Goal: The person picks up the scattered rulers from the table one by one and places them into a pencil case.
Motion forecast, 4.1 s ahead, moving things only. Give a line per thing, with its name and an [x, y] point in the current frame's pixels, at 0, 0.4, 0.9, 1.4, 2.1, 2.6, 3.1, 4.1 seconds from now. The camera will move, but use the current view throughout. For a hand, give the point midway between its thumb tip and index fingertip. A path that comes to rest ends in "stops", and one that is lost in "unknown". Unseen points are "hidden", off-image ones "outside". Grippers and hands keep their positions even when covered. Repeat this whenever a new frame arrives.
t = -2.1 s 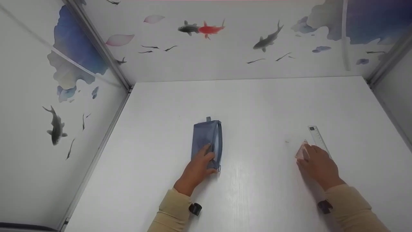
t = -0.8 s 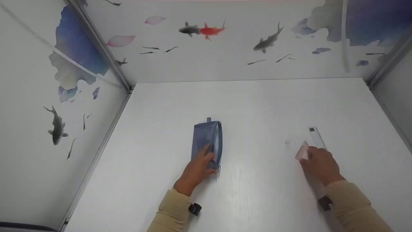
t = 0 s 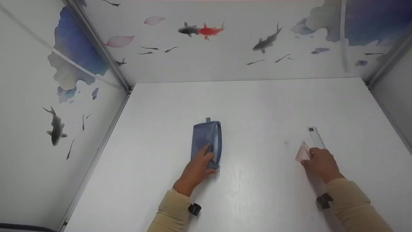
pink transparent triangle ruler: [303, 153] [303, 154] [302, 154] [302, 154] [299, 155] [299, 155] [297, 155] [293, 155]

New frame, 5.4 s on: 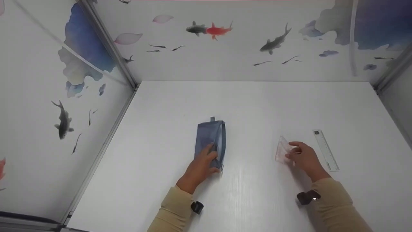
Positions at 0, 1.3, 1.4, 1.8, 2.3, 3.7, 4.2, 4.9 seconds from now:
pink transparent triangle ruler: [283, 151] [260, 147] [258, 147] [252, 146] [243, 146] [222, 146] [220, 145] [218, 144]
right hand: [289, 150] [266, 144] [265, 144] [258, 143] [249, 143] [229, 144] [226, 145] [223, 144]

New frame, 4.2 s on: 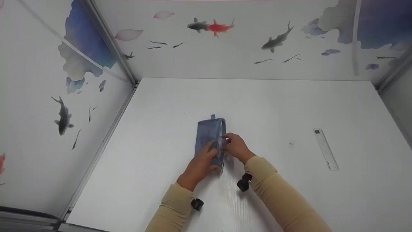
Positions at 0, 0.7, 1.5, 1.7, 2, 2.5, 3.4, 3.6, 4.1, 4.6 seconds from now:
right hand: [226, 143] [223, 142] [226, 140] [228, 140] [233, 139] [233, 137] [229, 135] stops

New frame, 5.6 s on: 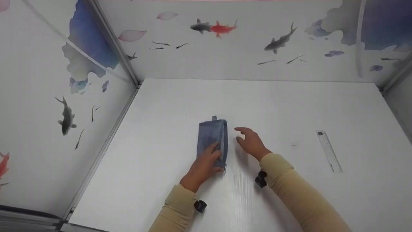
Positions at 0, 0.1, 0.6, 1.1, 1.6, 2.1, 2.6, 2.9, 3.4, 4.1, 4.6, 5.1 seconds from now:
right hand: [239, 134] [240, 134] [249, 135] [262, 138] [276, 142] [292, 144] [306, 149] [312, 151] [322, 153] [333, 155] [334, 157] [336, 158]

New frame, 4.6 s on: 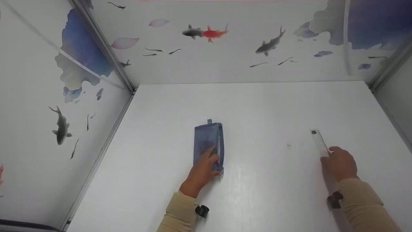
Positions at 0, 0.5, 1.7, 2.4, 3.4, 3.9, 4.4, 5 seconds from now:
clear straight ruler: [323, 150] [323, 149] [324, 149] [323, 150] [319, 146] [305, 143] [292, 143] [272, 141]
right hand: [328, 154] [330, 156] [332, 158] [332, 156] [326, 149] [312, 147] [297, 146] [279, 144]

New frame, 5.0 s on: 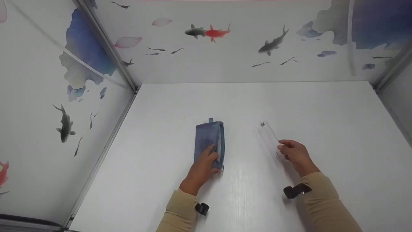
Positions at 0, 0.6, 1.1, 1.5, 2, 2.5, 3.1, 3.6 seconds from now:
clear straight ruler: [272, 140] [257, 142] [244, 143] [238, 143] [232, 144] [228, 144] [226, 144] [224, 144]
right hand: [281, 144] [265, 145] [253, 146] [247, 147] [241, 148] [236, 147] [233, 147] [229, 146]

